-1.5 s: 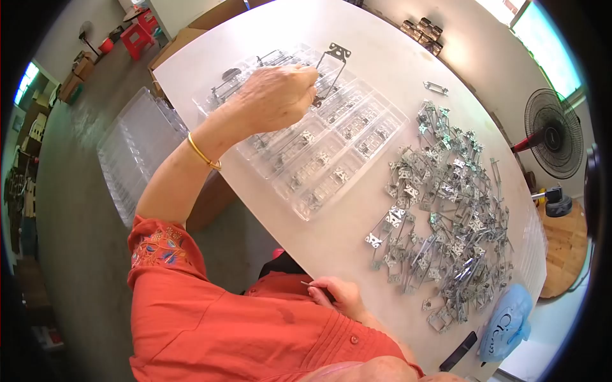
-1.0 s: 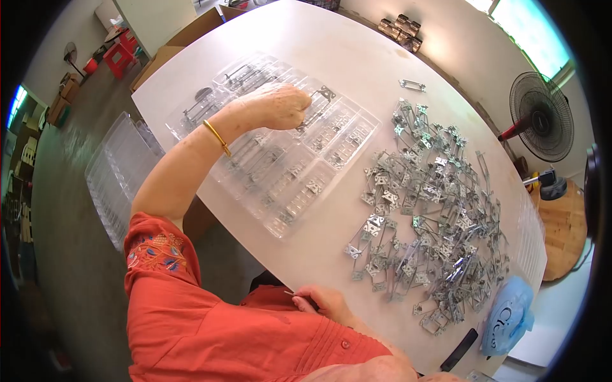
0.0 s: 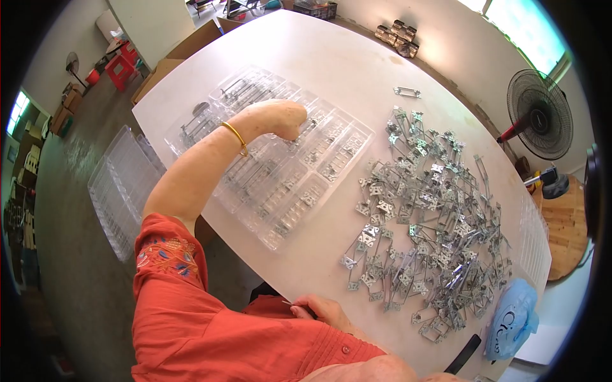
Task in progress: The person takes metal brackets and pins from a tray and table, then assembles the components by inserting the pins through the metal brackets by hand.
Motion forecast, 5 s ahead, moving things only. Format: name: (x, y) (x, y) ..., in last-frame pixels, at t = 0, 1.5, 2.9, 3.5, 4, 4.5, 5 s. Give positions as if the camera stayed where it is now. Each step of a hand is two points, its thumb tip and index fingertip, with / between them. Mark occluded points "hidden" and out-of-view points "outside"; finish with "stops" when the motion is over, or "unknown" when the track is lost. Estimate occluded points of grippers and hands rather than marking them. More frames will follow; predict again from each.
thin metal pin: (288, 303) (288, 304) (291, 310) (292, 315) stops
left hand: (290, 129)/(281, 129) (292, 135)/(293, 134) (359, 247)/(359, 246) (424, 204)/(420, 200) (422, 188)/(417, 180) (416, 185)/(411, 179) (413, 185)/(407, 182)
right hand: (295, 310)/(297, 304) (296, 312)/(297, 306) (301, 318)/(306, 315) stops

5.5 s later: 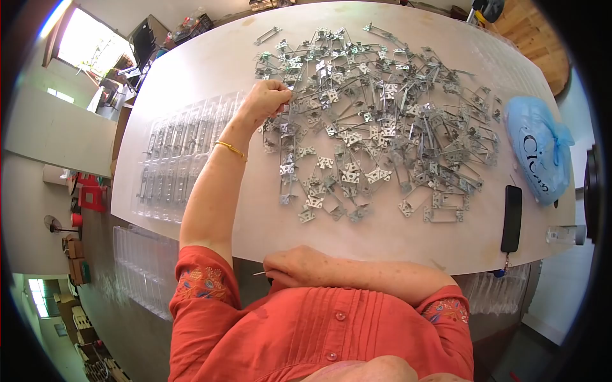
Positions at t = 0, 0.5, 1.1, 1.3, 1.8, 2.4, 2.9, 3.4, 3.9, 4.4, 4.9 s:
metal bracket with perforated end plates: (289, 102) (290, 104) (314, 153) (330, 181) (310, 196) (301, 198) (304, 200) (304, 202) (305, 195) (303, 173) (299, 162)
thin metal pin: (260, 273) (260, 273) (260, 278) (265, 289) (266, 277) (266, 273) hidden hidden hidden (268, 281) (329, 171)
left hand: (291, 94)/(290, 99) (291, 91)/(290, 97) (303, 126)/(310, 129) (313, 150)/(319, 154) (293, 161)/(303, 167) (287, 164)/(297, 170) (289, 166)/(300, 171) (290, 167)/(301, 173) (289, 159)/(297, 164) (284, 145)/(290, 148) (279, 140)/(288, 140)
right hand: (274, 275)/(274, 270) (273, 275)/(273, 270) (273, 279)/(273, 274) (274, 289)/(275, 285) (272, 277)/(274, 276) (273, 273)/(273, 273) (275, 274)/(275, 274) (274, 275)/(275, 274) (274, 276)/(277, 276) (273, 281)/(273, 277) (331, 184)/(332, 178)

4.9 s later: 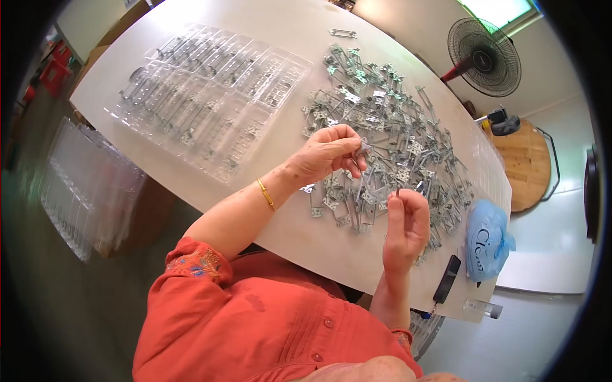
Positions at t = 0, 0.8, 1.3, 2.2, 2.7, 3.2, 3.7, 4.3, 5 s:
metal bracket with perforated end plates: (361, 167) (378, 169) (373, 167) (364, 177) (363, 178) (369, 171) (366, 176) (364, 181) (366, 176)
thin metal pin: (398, 192) (400, 171) (391, 171) (392, 178) (388, 178) (388, 178) (394, 178) (383, 179) (407, 181)
left hand: (357, 140)/(362, 144) (370, 154)/(381, 145) (366, 162)/(385, 156) (373, 169)/(378, 178) (374, 173)/(376, 180) (373, 176)/(374, 175) (370, 186)/(370, 180) (368, 196)/(370, 183) (368, 188)/(372, 179)
right hand: (393, 202)/(397, 199) (399, 179)/(398, 176) (393, 180)/(387, 176) (391, 188)/(396, 185) (389, 189)/(394, 186) (389, 188)/(393, 187) (395, 186)/(395, 178) (385, 185)/(388, 181) (404, 188)/(404, 184)

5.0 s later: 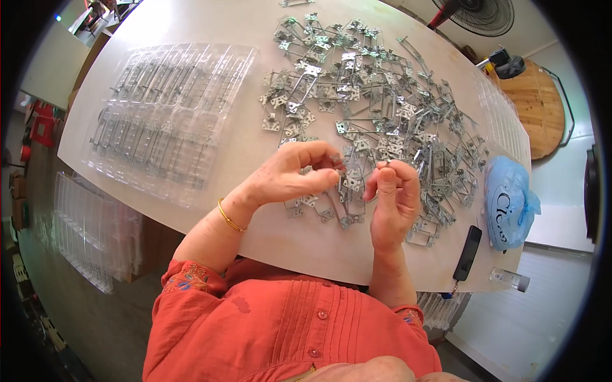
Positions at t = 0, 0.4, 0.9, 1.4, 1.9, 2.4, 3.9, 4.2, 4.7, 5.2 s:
metal bracket with perforated end plates: (333, 166) (322, 166) (333, 162) (340, 171) (331, 186) (338, 179) (345, 167) (346, 172) (340, 179) (339, 160)
thin metal pin: (385, 164) (357, 163) (358, 163) (358, 163) (354, 180) (387, 173) (357, 172) (356, 174) (356, 181) (374, 166)
left hand: (336, 182)/(343, 167) (328, 161)/(342, 164) (332, 171)/(343, 165) (334, 183)/(335, 176) (333, 201)/(340, 188) (336, 198)/(343, 186) (341, 181)/(346, 172) (340, 185)/(345, 175) (339, 176)/(345, 176) (308, 127)/(346, 135)
right hand: (382, 175)/(383, 168) (362, 178)/(363, 165) (361, 177)/(362, 167) (371, 170)/(356, 164) (360, 180)/(358, 182) (395, 171)/(395, 168) (360, 183)/(361, 182) (360, 183)/(361, 182) (357, 188)/(363, 182) (379, 178)/(371, 173)

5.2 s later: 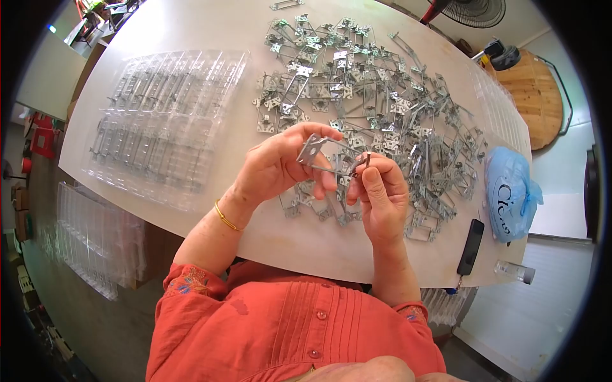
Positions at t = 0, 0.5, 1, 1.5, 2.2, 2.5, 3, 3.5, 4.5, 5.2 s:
metal bracket with perforated end plates: (331, 158) (320, 150) (321, 155) (332, 163) (331, 164) (331, 166) (331, 172) (329, 169) (331, 163) (336, 174)
thin metal pin: (367, 161) (348, 163) (356, 165) stops
left hand: (298, 126)/(337, 133) (323, 177)/(338, 136) (314, 160)/(336, 146) (324, 161)/(337, 159) (329, 169)/(335, 157) (331, 175)/(335, 160) (331, 183)/(337, 165) (332, 187)/(339, 164) (323, 158)/(338, 158) (332, 180)/(339, 169)
right hand: (373, 173)/(365, 169) (356, 173)/(346, 174) (360, 177)/(358, 173) (360, 179)/(358, 178) (355, 180)/(359, 179) (359, 179)/(362, 168) (359, 174)/(353, 164) (355, 171)/(357, 165) (359, 172)/(359, 161) (371, 166)/(350, 165)

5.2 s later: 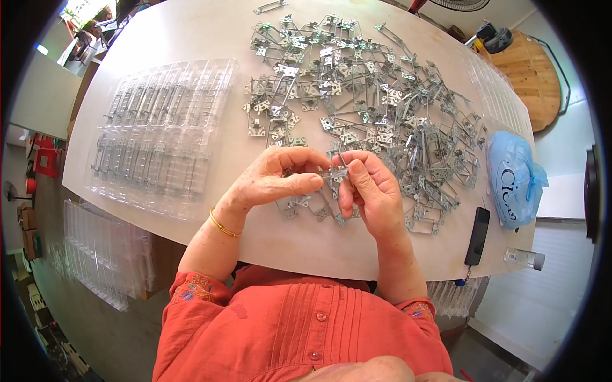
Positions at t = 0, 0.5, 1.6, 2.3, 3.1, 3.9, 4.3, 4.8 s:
metal bracket with perforated end plates: (325, 173) (320, 191) (318, 166) (326, 169) (325, 161) (300, 150) (311, 160) (307, 162)
thin metal pin: (342, 160) (347, 172) (338, 161) (339, 168) (348, 161) (379, 143) stops
left hand: (321, 179)/(330, 167) (326, 209)/(333, 190) (316, 167)/(328, 160) (320, 180)/(329, 162) (327, 185)/(331, 152) (303, 148)/(306, 132) (315, 158)/(318, 151) (317, 164)/(315, 159)
right hand: (360, 161)/(339, 162) (351, 173)/(351, 179) (346, 177)/(352, 172) (344, 180)/(344, 180) (352, 170)/(353, 167) (382, 156)/(377, 152) stops

